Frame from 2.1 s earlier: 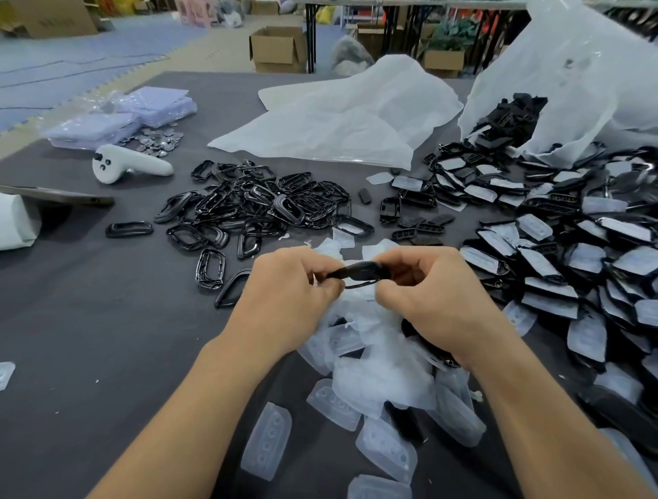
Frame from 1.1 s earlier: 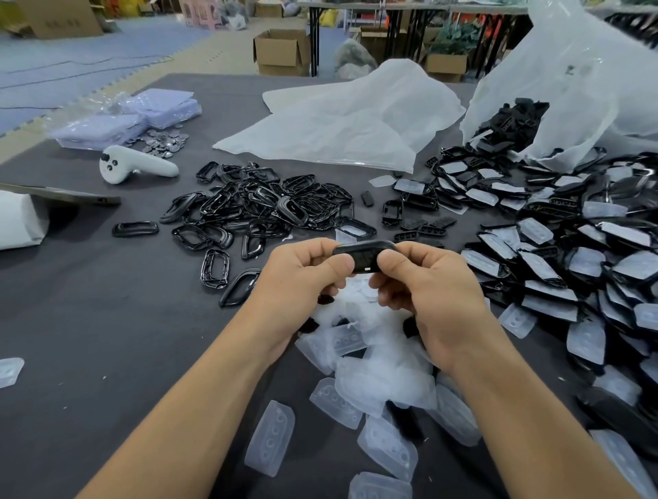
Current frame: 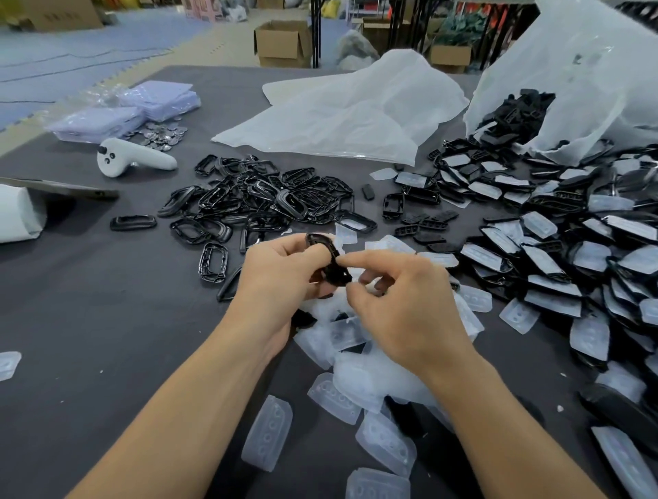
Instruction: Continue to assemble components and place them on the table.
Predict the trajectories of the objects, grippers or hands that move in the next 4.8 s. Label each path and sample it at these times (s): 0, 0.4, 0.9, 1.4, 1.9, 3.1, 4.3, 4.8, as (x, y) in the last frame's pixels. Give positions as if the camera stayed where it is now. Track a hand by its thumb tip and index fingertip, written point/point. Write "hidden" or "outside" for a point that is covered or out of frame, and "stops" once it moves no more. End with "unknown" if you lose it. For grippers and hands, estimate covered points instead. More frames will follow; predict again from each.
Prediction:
black key fob shell frame: (328, 258) (303, 253) (302, 253) (334, 267) (346, 267) (349, 268) (356, 269) (353, 259)
translucent silicone button pad: hidden hidden (352, 257) (365, 249) (365, 252) (351, 263) (355, 266) (352, 257)
left hand: (328, 256)/(339, 253) (303, 254)/(310, 237) (301, 252)/(310, 234) (332, 264)/(349, 250) (345, 267)/(364, 259) (357, 261)/(361, 240) (358, 270)/(373, 247) (350, 271)/(364, 241)
right hand: (350, 283)/(338, 258) (330, 302)/(334, 269) (359, 250)/(351, 247) (380, 255)/(368, 232) (365, 262)/(362, 253) (360, 264)/(358, 264) (359, 264)/(373, 274) (360, 262)/(369, 255)

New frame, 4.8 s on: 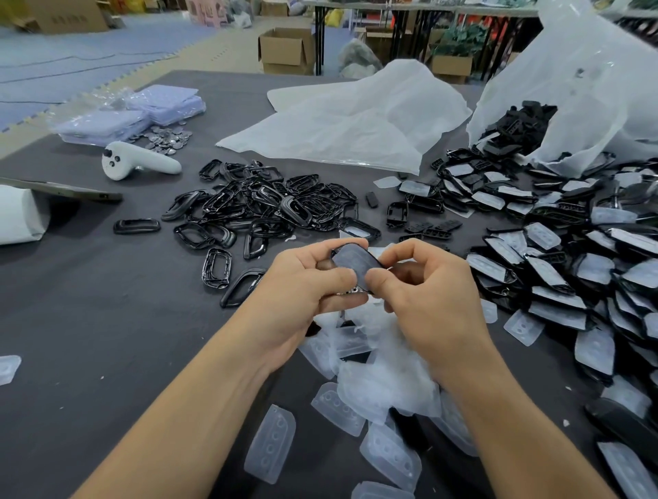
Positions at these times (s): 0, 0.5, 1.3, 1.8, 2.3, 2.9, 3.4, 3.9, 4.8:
black key fob shell frame: (359, 268) (360, 271) (359, 280) (366, 277) (367, 273) (367, 276) (371, 277) (403, 264) hidden
translucent silicone button pad: (358, 265) (359, 270) (359, 280) (361, 277) (364, 273) (363, 273) (365, 276) (399, 263) hidden
black key fob shell frame: (242, 288) (242, 288) (242, 288) (242, 288) (242, 288) (242, 288) (242, 288) (242, 288) (276, 261)
left hand: (356, 280)/(369, 250) (344, 266)/(360, 260) (352, 263)/(359, 255) (345, 286)/(357, 291) (356, 278)/(368, 272) (367, 283)/(370, 273) (348, 280)/(356, 265) (329, 258)/(345, 259) (281, 264)/(291, 253)
right hand: (365, 271)/(375, 263) (368, 275)/(372, 266) (380, 263)/(367, 266) (368, 280)/(366, 261) (387, 273)/(367, 259) (377, 283)/(367, 266) (378, 278)/(372, 263) (400, 275)/(398, 244) (343, 297)/(337, 279)

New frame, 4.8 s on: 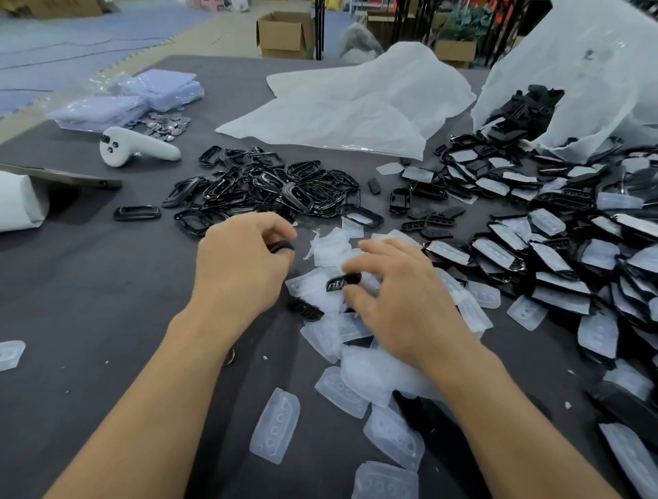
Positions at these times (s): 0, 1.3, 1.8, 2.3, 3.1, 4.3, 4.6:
black key fob shell frame: (281, 246) (341, 230) (373, 238) (383, 250) (403, 245) (383, 247) (391, 233)
black button insert: (343, 281) (382, 259) (369, 241) (376, 251) (390, 253) (373, 254) (382, 238)
left hand: (285, 250)/(295, 239) (333, 236)/(326, 191) (349, 239)/(358, 211) (363, 246)/(368, 221) (384, 268)/(387, 260) (362, 266)/(368, 257) (366, 238)/(367, 247)
right hand: (347, 283)/(341, 265) (388, 261)/(385, 242) (376, 259)/(383, 250) (362, 264)/(362, 265) (388, 248)/(393, 232) (386, 247)/(388, 238) (391, 256)/(387, 233)

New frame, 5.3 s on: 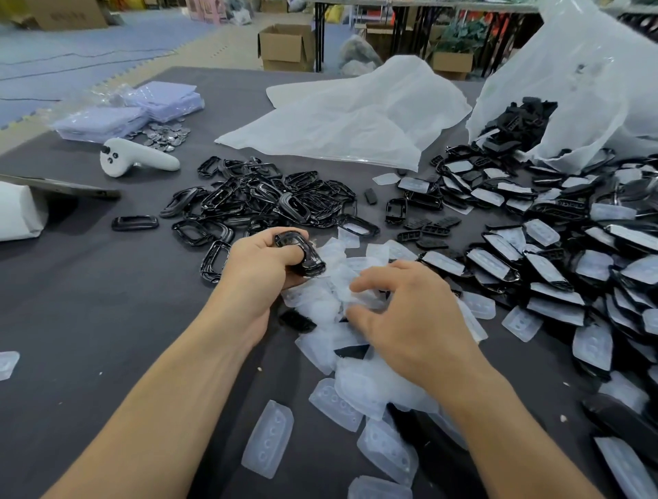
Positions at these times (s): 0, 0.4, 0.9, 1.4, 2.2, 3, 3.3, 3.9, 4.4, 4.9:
black key fob shell frame: (299, 253) (314, 256) (337, 269) (342, 278) (367, 286) (362, 276) (358, 280) (356, 281) (346, 278) (364, 278)
black button insert: (301, 254) (315, 257) (338, 270) hidden hidden hidden hidden hidden hidden hidden
translucent silicone button pad: (362, 299) (368, 273) (366, 270) (362, 275) (371, 284) (361, 272) (357, 279) (355, 279) (347, 276) (362, 275)
left hand: (298, 256)/(309, 240) (310, 256)/(308, 225) (333, 269)/(337, 241) (364, 270)/(351, 254) (368, 280)/(378, 253) (356, 282)/(368, 247) (351, 266)/(362, 266) (349, 266)/(359, 265) (339, 262)/(354, 261) (348, 280)/(367, 249)
right hand: (346, 308)/(349, 291) (382, 248)/(371, 260) (379, 258)/(377, 258) (367, 274)/(367, 264) (367, 266)/(372, 267) (367, 267)/(374, 276) (359, 271)/(371, 282) (367, 269)/(371, 275) (407, 254)/(403, 232) (367, 270)/(364, 255)

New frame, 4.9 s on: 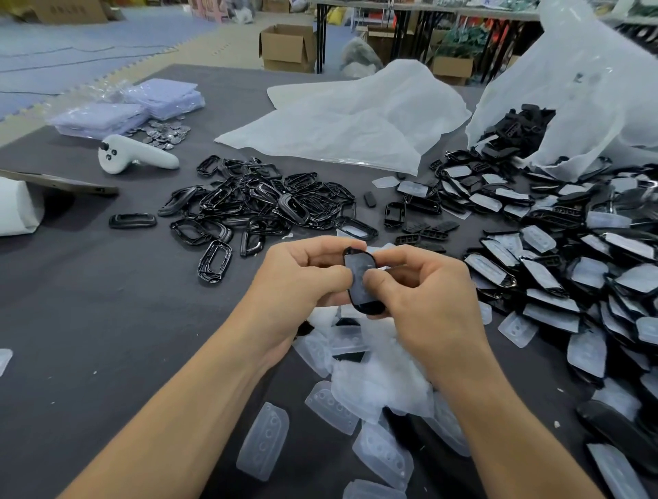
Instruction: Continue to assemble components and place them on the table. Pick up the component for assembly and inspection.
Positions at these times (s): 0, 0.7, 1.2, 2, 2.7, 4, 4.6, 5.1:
black key fob shell frame: (363, 281) (360, 283) (362, 270) (357, 271) (402, 266) hidden hidden hidden
translucent silicone button pad: (361, 278) (359, 284) (360, 269) (353, 270) (398, 264) hidden hidden hidden
black key fob shell frame: hidden hidden hidden hidden hidden (312, 245) (297, 233) (309, 221)
black button insert: (304, 328) (304, 328) (304, 328) (304, 328) (304, 328) (304, 328) (283, 335) (298, 298)
left hand: (347, 282)/(366, 252) (354, 264)/(361, 250) (344, 254)/(350, 245) (346, 272)/(346, 252) (317, 248)/(315, 243) (288, 223)/(292, 259) (276, 213)/(284, 236) (283, 232)/(291, 235)
right hand: (366, 273)/(363, 257) (361, 272)/(360, 272) (356, 277)/(361, 256) (369, 298)/(362, 256) (398, 277)/(407, 242) (375, 262)/(368, 265) (298, 329)/(290, 336) (313, 295)/(309, 294)

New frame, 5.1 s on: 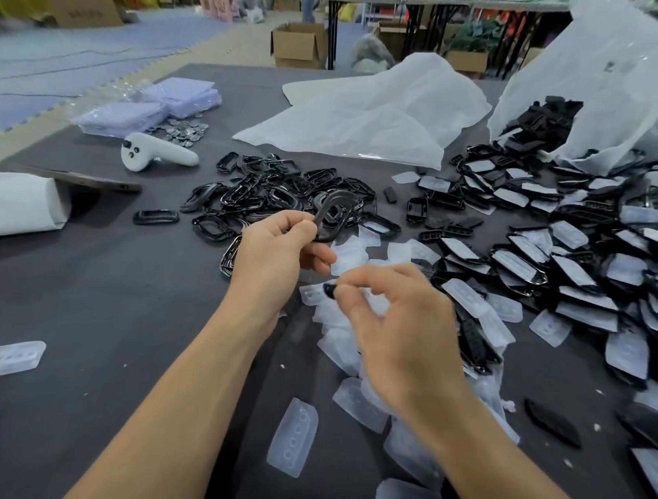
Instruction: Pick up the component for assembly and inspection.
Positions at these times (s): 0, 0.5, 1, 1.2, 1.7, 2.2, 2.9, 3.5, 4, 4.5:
black key fob shell frame: (334, 215) (362, 229) (381, 275) (379, 283) (381, 260) (383, 283) (374, 271) (379, 268) (382, 265) (388, 261)
black button insert: (331, 290) (395, 249) (408, 279) (402, 287) (391, 269) (391, 259) (384, 267) (380, 271) (386, 267) (391, 270)
left hand: (307, 226)/(317, 229) (334, 222)/(350, 241) (355, 265)/(359, 283) (355, 269)/(359, 280) (379, 265)/(389, 260) (388, 292)/(383, 286) (378, 267)/(384, 251) (380, 284)/(382, 271) (378, 267)/(375, 272) (381, 277)/(384, 242)
right hand: (340, 288)/(337, 288) (401, 267)/(394, 246) (418, 295)/(392, 278) (400, 301)/(386, 290) (390, 281)/(375, 287) (406, 268)/(401, 264) (390, 273)/(380, 272) (389, 276)/(379, 269) (395, 263)/(388, 257) (398, 260)/(399, 251)

